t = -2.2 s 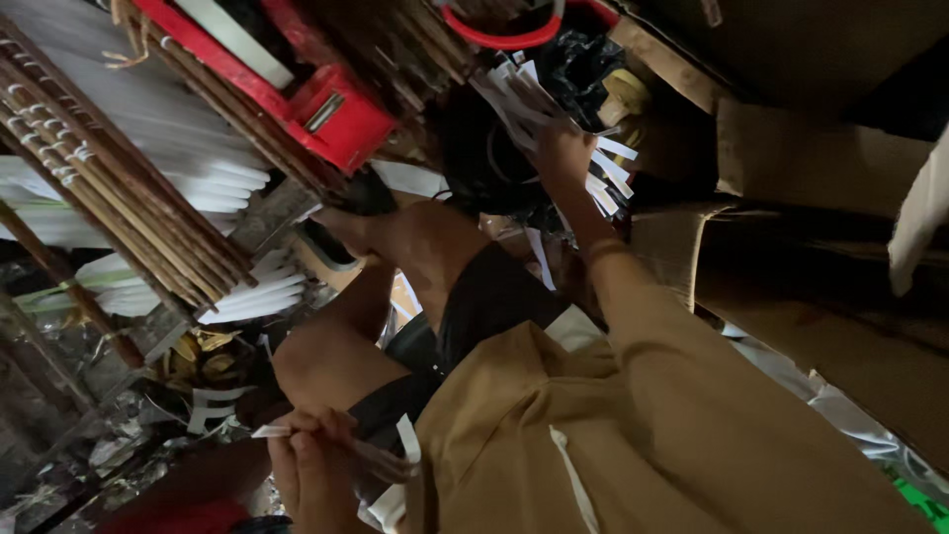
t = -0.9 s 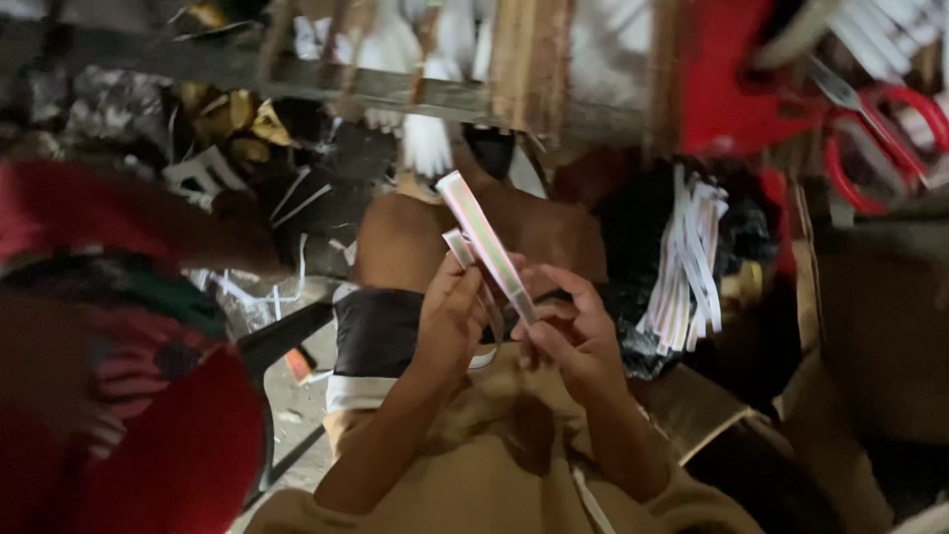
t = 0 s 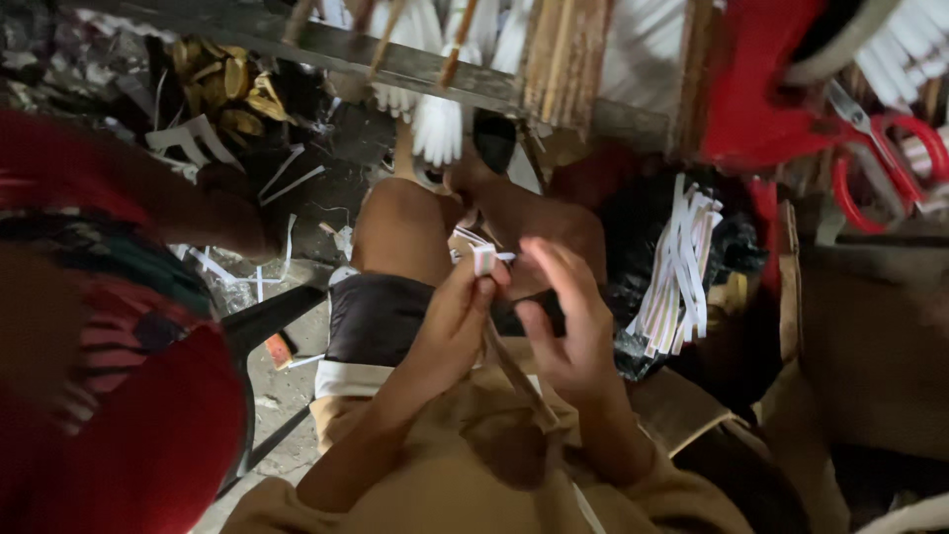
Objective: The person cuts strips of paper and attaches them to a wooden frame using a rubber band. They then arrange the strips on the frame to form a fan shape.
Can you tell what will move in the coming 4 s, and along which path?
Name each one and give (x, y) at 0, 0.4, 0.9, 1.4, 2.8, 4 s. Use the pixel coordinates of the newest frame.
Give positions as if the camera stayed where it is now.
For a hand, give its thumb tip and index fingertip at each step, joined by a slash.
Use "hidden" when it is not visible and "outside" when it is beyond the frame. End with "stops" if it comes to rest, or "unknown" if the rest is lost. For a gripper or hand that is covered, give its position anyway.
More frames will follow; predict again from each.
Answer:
bundle of striped paper strips: (492, 319) (511, 322) (509, 309) (502, 307) (507, 309) (556, 366)
left hand: (488, 284)/(508, 288) (495, 295)/(527, 263) (522, 291)/(540, 243) (523, 289)/(520, 233) (483, 268)/(473, 246) (550, 288)/(535, 330)
right hand: (525, 302)/(533, 243) (506, 298)/(499, 252) (497, 327)/(486, 278) (501, 306)/(485, 305) (505, 300)/(495, 320) (648, 269)/(650, 254)

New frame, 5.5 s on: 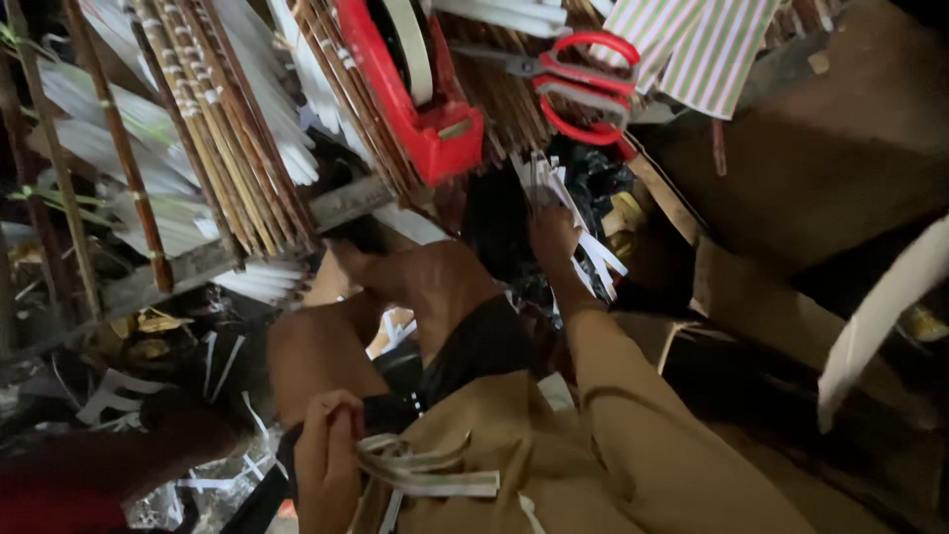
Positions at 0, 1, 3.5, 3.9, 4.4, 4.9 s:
red-handled scissors: (555, 74) (555, 74) (508, 289) (383, 456) (408, 441) (396, 405)
bundle of striped paper strips: (397, 469) (344, 425) (246, 457) (275, 466) (302, 480) outside
left hand: (337, 409)/(360, 412) (265, 403)/(289, 378) (249, 472)/(267, 441) (281, 468)/(296, 506) (317, 470)/(317, 498) (302, 463)/(322, 433)
right hand: (527, 209)/(541, 199) (421, 372)/(403, 368) (520, 287)/(513, 266) (351, 488)/(362, 446) (397, 441)/(406, 432) (348, 432)/(354, 415)

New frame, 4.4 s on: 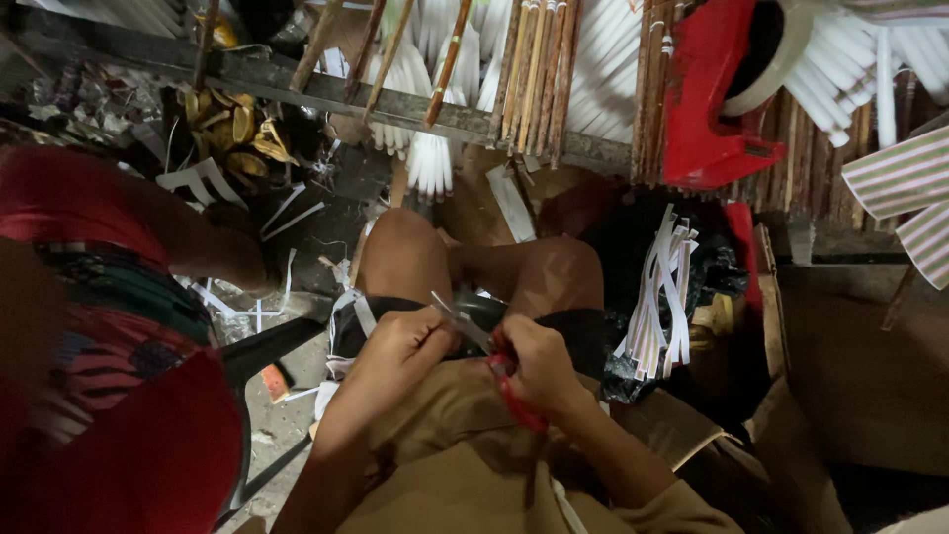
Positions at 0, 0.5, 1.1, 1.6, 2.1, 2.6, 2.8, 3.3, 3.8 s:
red-handled scissors: (500, 360) (546, 321) (557, 351) (555, 372) (563, 396) (615, 291) (645, 276) (579, 286) (562, 295)
bundle of striped paper strips: (440, 326) (421, 371) (462, 319) (471, 335) (481, 371) (531, 331) (509, 330) (507, 326) (494, 336)
left hand: (457, 327)/(442, 348) (491, 308)/(517, 296) (479, 332)/(482, 299) (477, 355)/(494, 323) (492, 377)/(524, 342) (530, 359)/(569, 321) (523, 305)/(529, 272) (519, 296)/(505, 262) (514, 312)/(505, 286)
right hand: (489, 354)/(503, 352) (489, 315)/(506, 306) (523, 362)/(510, 328) (532, 401)/(546, 375) (548, 392)/(556, 391) (553, 298)/(562, 291) (560, 285)/(579, 280) (518, 284)/(540, 282) (503, 310)/(517, 296)

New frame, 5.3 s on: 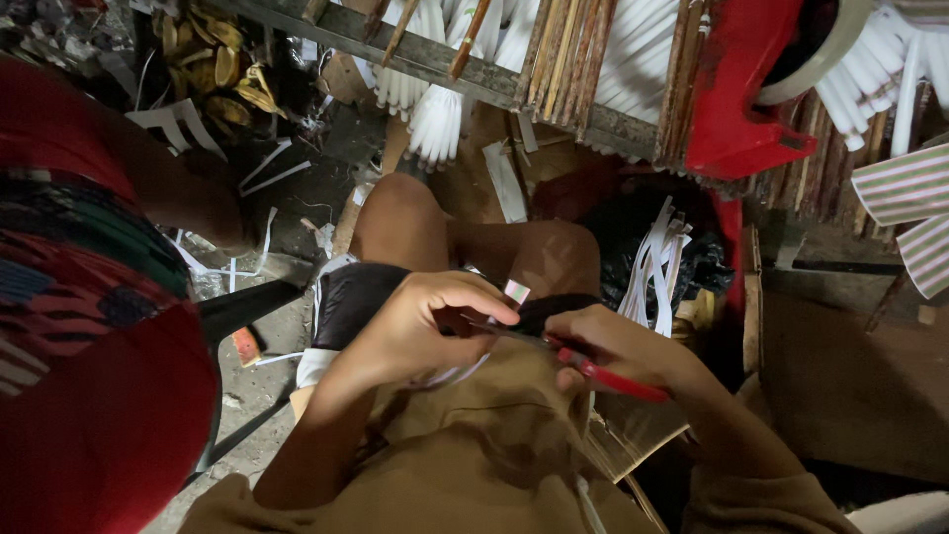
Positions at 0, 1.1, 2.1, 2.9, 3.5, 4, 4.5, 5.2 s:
red-handled scissors: (571, 357) (640, 264) (562, 268) (595, 265) (591, 265) (591, 308) (610, 315) (580, 336)
bundle of striped paper strips: (486, 338) (550, 263) (521, 280) (556, 284) (553, 288) (502, 269) (487, 302) (508, 331)
left hand: (497, 340)/(518, 316) (552, 246)/(563, 231) (532, 279)/(537, 240) (551, 281)/(556, 235) (561, 282)/(577, 264) (523, 258)/(538, 234) (513, 289)/(532, 261) (526, 322)/(556, 297)
right hand: (554, 386)/(557, 365) (582, 254)/(606, 262) (533, 252)/(549, 258) (551, 270)/(570, 264) (547, 265)/(565, 264) (564, 315)/(568, 292) (580, 341)/(627, 317) (545, 350)/(574, 328)

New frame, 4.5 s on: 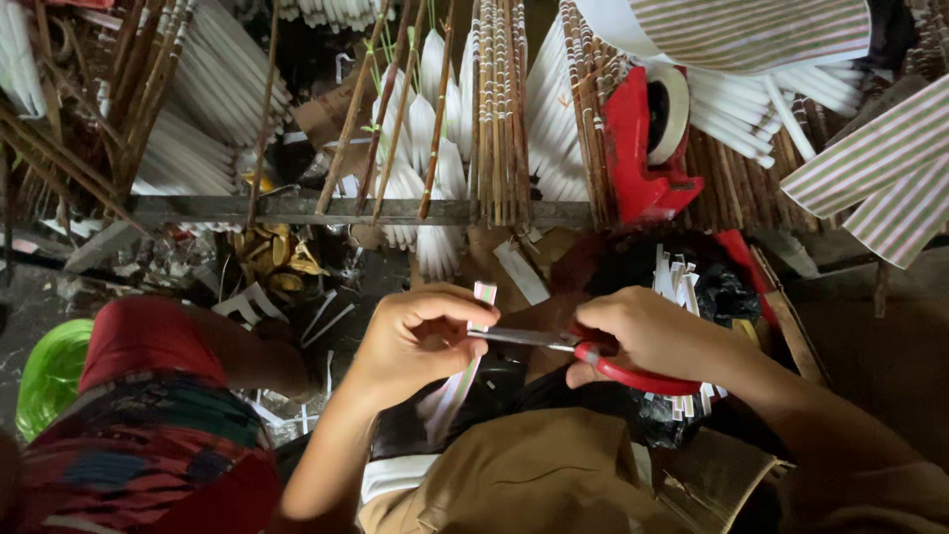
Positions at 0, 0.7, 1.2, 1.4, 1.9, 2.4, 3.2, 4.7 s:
red-handled scissors: (587, 353) (569, 378) (603, 300) (577, 305) (551, 318) (545, 333) (546, 339) (548, 350)
bundle of striped paper strips: (466, 363) (491, 383) (512, 366) (519, 360) (511, 366) (511, 367) (504, 376) (437, 373)
left hand: (485, 348)/(490, 323) (508, 373)/(519, 346) (526, 365)/(532, 341) (516, 337)/(503, 323) (507, 340)/(497, 329) (509, 355)/(506, 331) (493, 358)/(490, 341) (452, 357)/(445, 325)
right hand: (569, 382)/(604, 351) (541, 397)/(563, 373) (552, 317)/(563, 320) (536, 332)/(549, 317) (516, 329)/(522, 327) (509, 337)/(524, 335) (516, 363)/(508, 337) (544, 370)/(540, 337)

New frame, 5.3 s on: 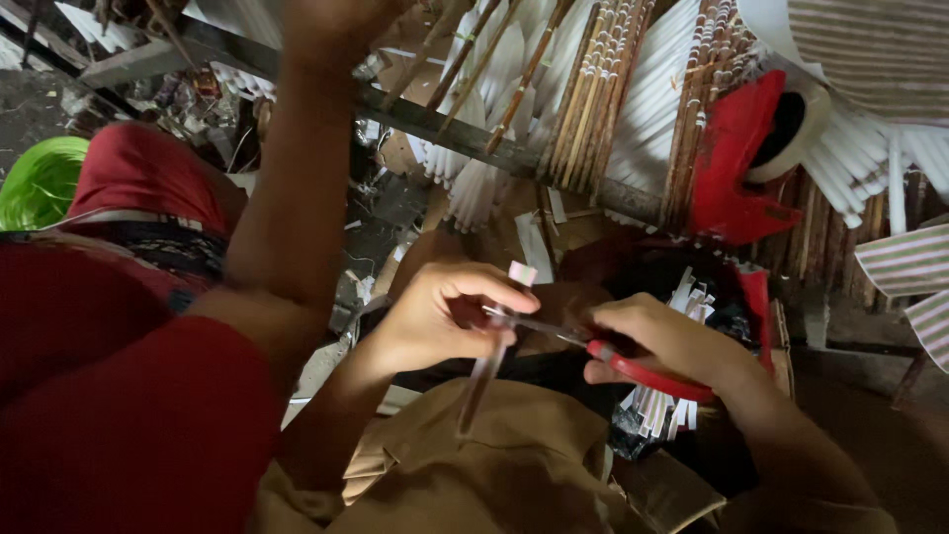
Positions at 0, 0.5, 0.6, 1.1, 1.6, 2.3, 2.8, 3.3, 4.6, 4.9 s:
red-handled scissors: (601, 352) (585, 368) (582, 369) (592, 375) (590, 374) (603, 364) (595, 374) (637, 329) (566, 291) (554, 296)
bundle of striped paper strips: (492, 353) (522, 373) (518, 364) (518, 370) (514, 370) (511, 365) (513, 373) (520, 366) (516, 324) (515, 335)
left hand: (520, 341)/(532, 305) (538, 356)/(555, 321) (539, 355)/(556, 319) (540, 363)/(563, 332) (535, 356)/(557, 326) (527, 345)/(549, 315) (537, 358)/(559, 324) (536, 351)/(559, 312) (527, 310)/(516, 279) (521, 308)/(517, 276)
right hand: (577, 373)/(613, 357) (565, 396)/(578, 365) (575, 408)/(563, 358) (593, 404)/(537, 357) (574, 411)/(567, 351) (581, 406)/(597, 356) (589, 400)/(572, 386) (585, 351)/(594, 325) (512, 293)/(533, 287) (519, 293)/(545, 289)

